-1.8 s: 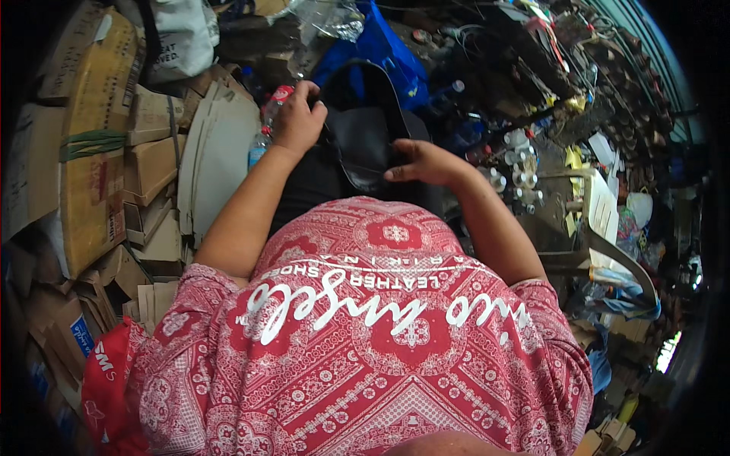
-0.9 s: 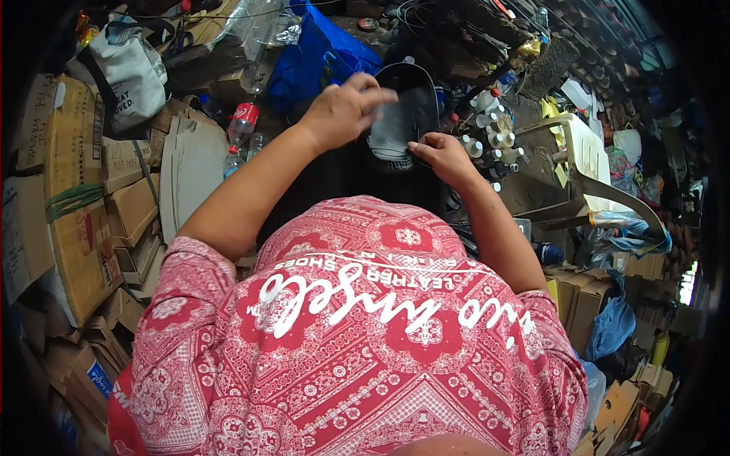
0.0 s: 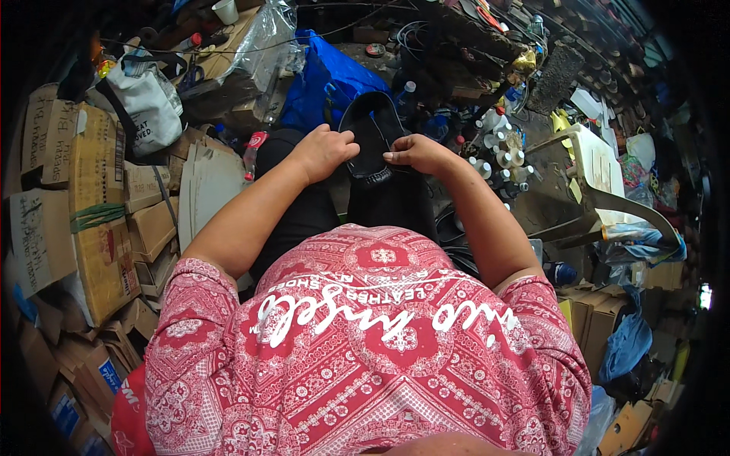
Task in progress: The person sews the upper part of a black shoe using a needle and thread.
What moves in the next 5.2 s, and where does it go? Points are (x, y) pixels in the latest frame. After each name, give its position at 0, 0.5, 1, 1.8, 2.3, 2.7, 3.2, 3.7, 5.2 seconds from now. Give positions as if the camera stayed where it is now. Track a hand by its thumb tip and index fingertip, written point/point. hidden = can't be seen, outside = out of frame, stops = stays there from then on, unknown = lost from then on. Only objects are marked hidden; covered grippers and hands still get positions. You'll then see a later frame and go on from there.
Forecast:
sewing needle with black thread: hidden hidden (397, 175) (393, 165) (392, 167) (390, 166) (387, 165) stops
left hand: (341, 154)/(347, 155) (323, 88)/(334, 87) (390, 161)/(386, 150) (382, 159)/(389, 156) (376, 166)/(390, 160) (375, 169)/(390, 159) (375, 168)/(388, 158) (201, 38)/(208, 34) (364, 171)/(372, 168)
right hand: (382, 158)/(391, 162) (379, 173)/(388, 166) (403, 182)/(414, 183) (415, 171)/(402, 164) (412, 173)/(401, 166) (409, 171)/(397, 166) (396, 174)/(393, 169) (407, 182)/(395, 171) (409, 174)/(394, 169)

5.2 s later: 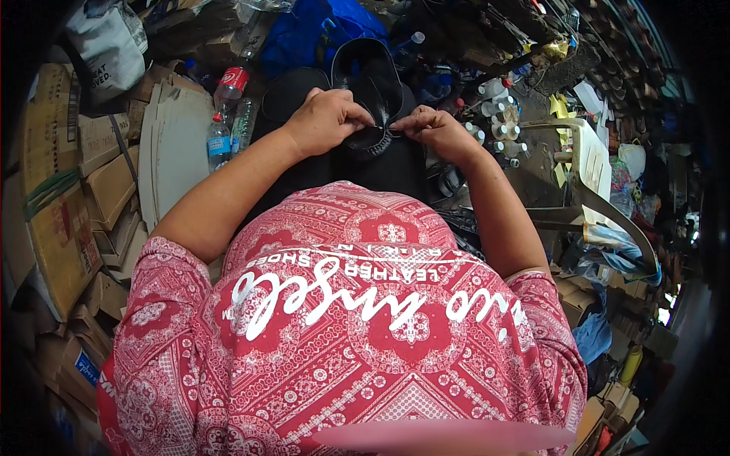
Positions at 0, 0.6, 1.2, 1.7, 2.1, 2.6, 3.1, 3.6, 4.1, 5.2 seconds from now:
sewing needle with black thread: (381, 127) (382, 125) (384, 134) (404, 136) (413, 149) (411, 147) (426, 113) (386, 132) hidden (394, 127)
left hand: (358, 127)/(368, 125) (366, 130)/(367, 121) (358, 131)/(359, 129) (363, 129)/(366, 125) (365, 131)/(368, 128) (365, 132)/(367, 129) (368, 131)/(369, 129) (340, 133)/(348, 131) (327, 78)/(335, 86) (377, 125)/(387, 104)
right hand: (407, 136)/(392, 128) (396, 137)/(390, 124) (395, 138)/(401, 138) (416, 152)/(420, 148) (422, 160)/(427, 155) (419, 161)/(425, 155) (438, 112)/(441, 105) (412, 138)/(404, 135) (480, 70)/(464, 70) (410, 129)/(404, 119)

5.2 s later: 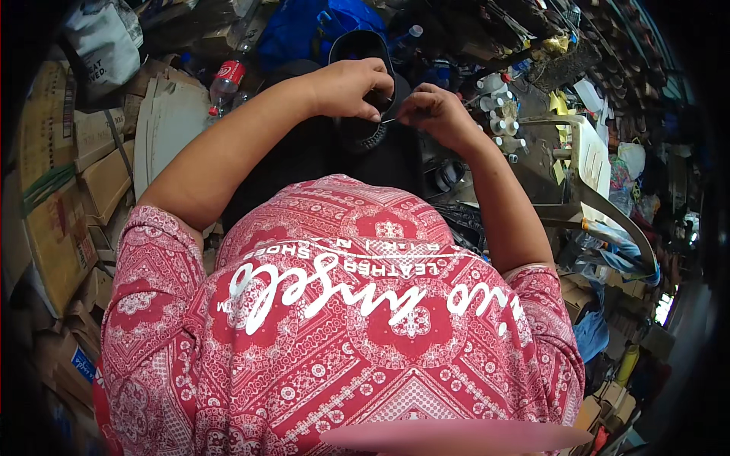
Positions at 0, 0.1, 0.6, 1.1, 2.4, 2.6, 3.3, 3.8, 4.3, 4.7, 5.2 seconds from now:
left hand: (372, 118)/(382, 97) (372, 120)/(383, 98) (371, 121)/(376, 109) (370, 122)/(374, 113) (372, 119)/(376, 113) stops
right hand: (406, 122)/(399, 112) (405, 123)/(399, 114) (407, 121)/(402, 112) (396, 127)/(391, 119) (395, 129)/(391, 122) (400, 130)/(396, 124) (400, 132)/(397, 124) (395, 131)/(392, 125) (399, 129)/(394, 123) (399, 129)/(393, 123) (393, 132)/(392, 125)

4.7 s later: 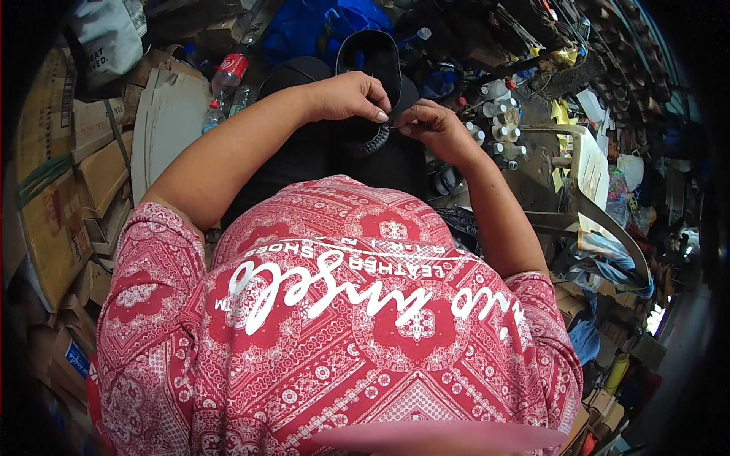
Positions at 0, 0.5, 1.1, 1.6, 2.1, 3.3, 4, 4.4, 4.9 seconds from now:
left hand: (384, 121)/(384, 119) (385, 122)/(386, 119) (370, 123)/(386, 122) (368, 125)/(386, 124) (369, 122)/(382, 113) (305, 46)/(310, 76) (241, 75)/(238, 56) (341, 65)/(323, 50) (328, 52)/(321, 44)
right hand: (404, 132)/(398, 126) (398, 135)/(397, 128) (401, 142)/(393, 131) (409, 137)/(395, 131) (409, 128)/(399, 125) (452, 85)/(443, 109) (459, 132)/(460, 98) (411, 81)/(396, 80) (369, 123)/(376, 108)

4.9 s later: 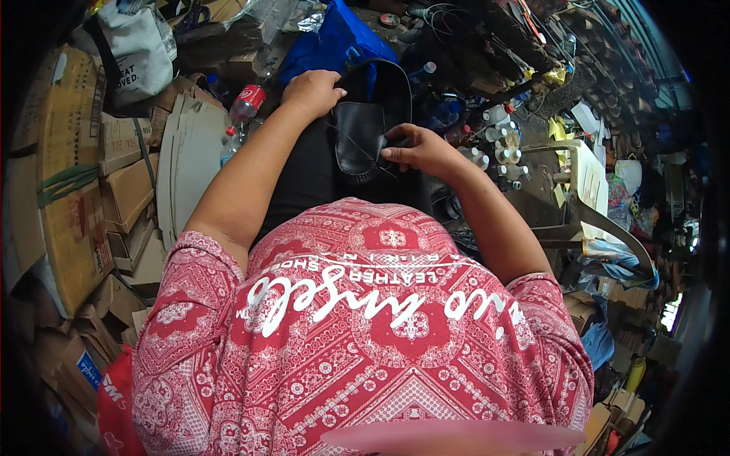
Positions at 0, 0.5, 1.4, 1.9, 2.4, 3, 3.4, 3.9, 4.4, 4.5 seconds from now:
sewing needle with black thread: hidden hidden hidden hidden hidden (400, 148) (412, 160) (402, 145) (401, 145) (396, 143)
left hand: (343, 90)/(335, 82) (337, 94)/(327, 86) (347, 139)/(347, 129) (358, 139)/(360, 122) (354, 136)/(356, 136) (397, 138)/(399, 126) (395, 140)/(394, 128) (387, 135)/(395, 132) stops
right hand: (383, 154)/(387, 140) (374, 151)/(382, 140) (399, 139)/(411, 144) (400, 141)/(414, 146) (398, 140)/(410, 143) (404, 155)/(413, 155) (425, 173)/(438, 175) (424, 158)/(413, 147) (425, 156)/(411, 146) (420, 154)/(407, 144)

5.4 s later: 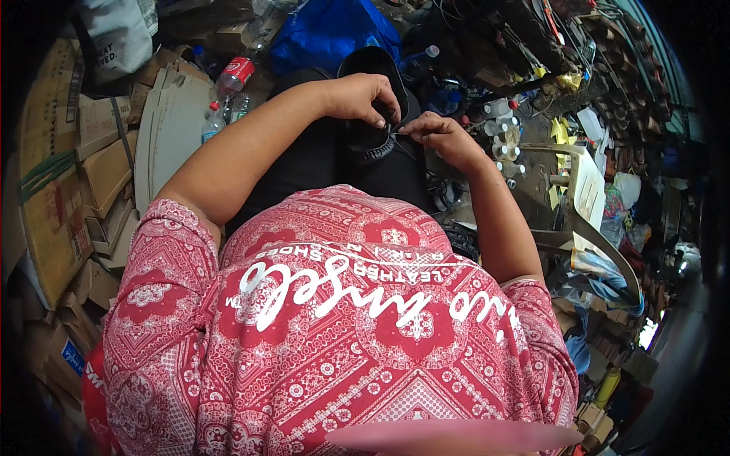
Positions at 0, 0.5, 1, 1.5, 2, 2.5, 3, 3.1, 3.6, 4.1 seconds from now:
sewing needle with black thread: (399, 133) (390, 131) (383, 132) (383, 130) (382, 132) (384, 133) (387, 132) (386, 133) (386, 135) (399, 134)
left hand: (377, 129)/(394, 121) (253, 34)/(277, 15) (287, 102)/(301, 92) (361, 124)/(371, 121) (356, 127)/(365, 127) (362, 136)/(371, 132) (365, 134)/(371, 127) (371, 136)/(371, 127) (377, 137)/(375, 127) (364, 130)/(366, 125)
right hand: (415, 140)/(402, 133) (406, 145)/(398, 134) (404, 159)/(392, 139) (412, 143)/(396, 134) (411, 138)/(396, 133) (411, 145)/(395, 134) (406, 144)/(394, 131) (405, 144)/(393, 131) (395, 138)/(394, 133) (412, 145)/(415, 143)

